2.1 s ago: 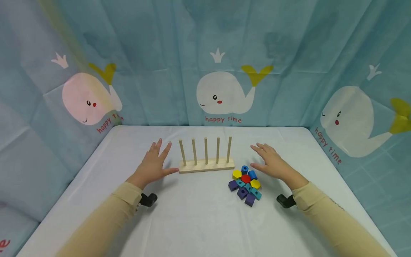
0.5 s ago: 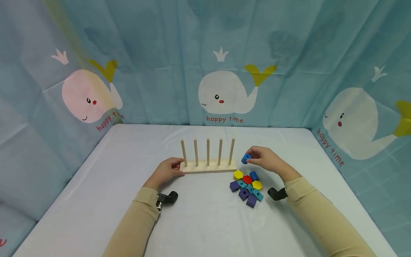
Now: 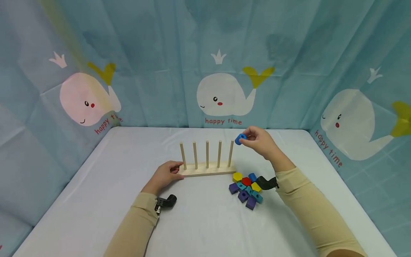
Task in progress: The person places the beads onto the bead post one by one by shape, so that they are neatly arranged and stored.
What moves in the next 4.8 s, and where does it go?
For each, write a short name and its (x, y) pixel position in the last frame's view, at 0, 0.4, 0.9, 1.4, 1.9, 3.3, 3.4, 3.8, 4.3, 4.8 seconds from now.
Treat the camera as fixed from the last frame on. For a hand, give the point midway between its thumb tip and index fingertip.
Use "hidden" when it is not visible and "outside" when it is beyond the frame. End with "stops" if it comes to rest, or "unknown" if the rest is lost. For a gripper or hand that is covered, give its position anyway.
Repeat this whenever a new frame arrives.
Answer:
blue cylinder bead: (240, 139) (220, 134) (193, 137) (182, 137) (181, 144) (186, 165) stops
right hand: (237, 139) (215, 134) (186, 137) (176, 136) (175, 141) (181, 164) (181, 163) (183, 157) (194, 157) (226, 159)

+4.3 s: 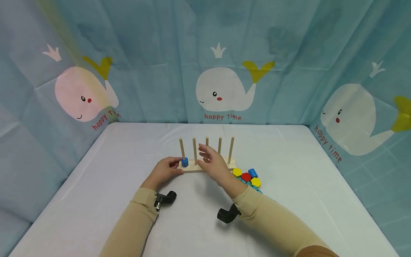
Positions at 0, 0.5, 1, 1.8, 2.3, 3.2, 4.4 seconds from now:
blue cylinder bead: (253, 173) (253, 173) (253, 173) (252, 172) (253, 172) (243, 139) (183, 135)
right hand: (193, 153) (226, 155) (247, 165) (247, 173) (248, 174) (238, 139) (177, 135)

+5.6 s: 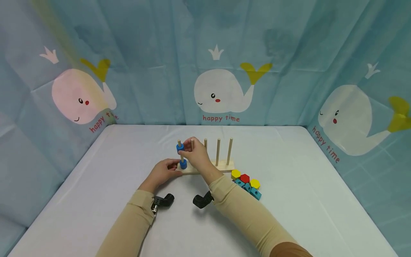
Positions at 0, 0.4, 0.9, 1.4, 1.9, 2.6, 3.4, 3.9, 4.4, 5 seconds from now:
blue cylinder bead: (180, 148) (181, 155) stops
yellow hexagon bead: (255, 183) (255, 183) (255, 183) (255, 183) (255, 183) (255, 183) (255, 183) (255, 183) (257, 186) (253, 173)
right hand: (176, 148) (177, 155) (178, 160) (179, 157) (186, 155) (209, 159) (247, 173) (250, 185) (252, 187) (252, 175)

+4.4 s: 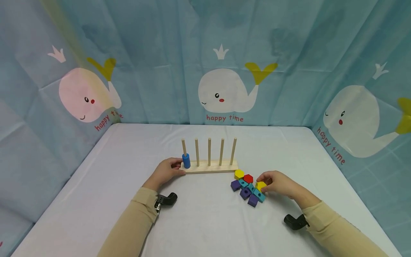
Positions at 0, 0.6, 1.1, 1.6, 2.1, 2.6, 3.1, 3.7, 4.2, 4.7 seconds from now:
yellow hexagon bead: (261, 186) (257, 174) (238, 157) (213, 139) (197, 135) (196, 137) (195, 140) (196, 145) (197, 155) (198, 160)
right hand: (255, 188) (256, 175) (235, 158) (210, 140) (194, 135) (192, 137) (195, 136) (194, 145) (195, 155) (196, 161)

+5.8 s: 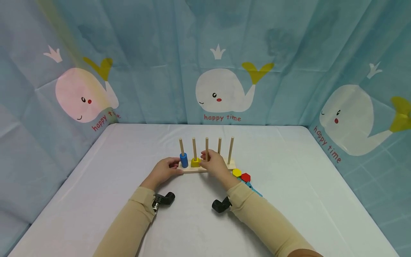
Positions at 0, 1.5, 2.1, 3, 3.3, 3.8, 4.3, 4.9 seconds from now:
red hexagon bead: (246, 177) (245, 177) (246, 179) (234, 156) (219, 144) (197, 135) (193, 135) (194, 140)
right hand: (196, 159) (242, 178) (241, 181) (230, 158) (215, 146) (193, 136) (188, 136) (191, 138)

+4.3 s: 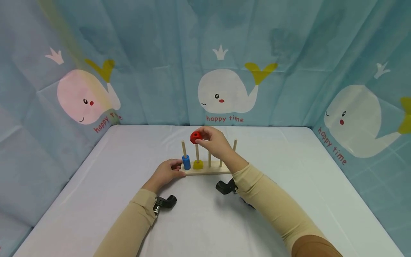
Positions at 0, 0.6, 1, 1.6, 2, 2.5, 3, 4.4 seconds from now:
red hexagon bead: (196, 137) (196, 142) (197, 147) (198, 155) (198, 159) stops
right hand: (191, 138) (193, 140) (195, 143) (195, 156) (196, 159) (197, 156) (208, 157) (238, 178)

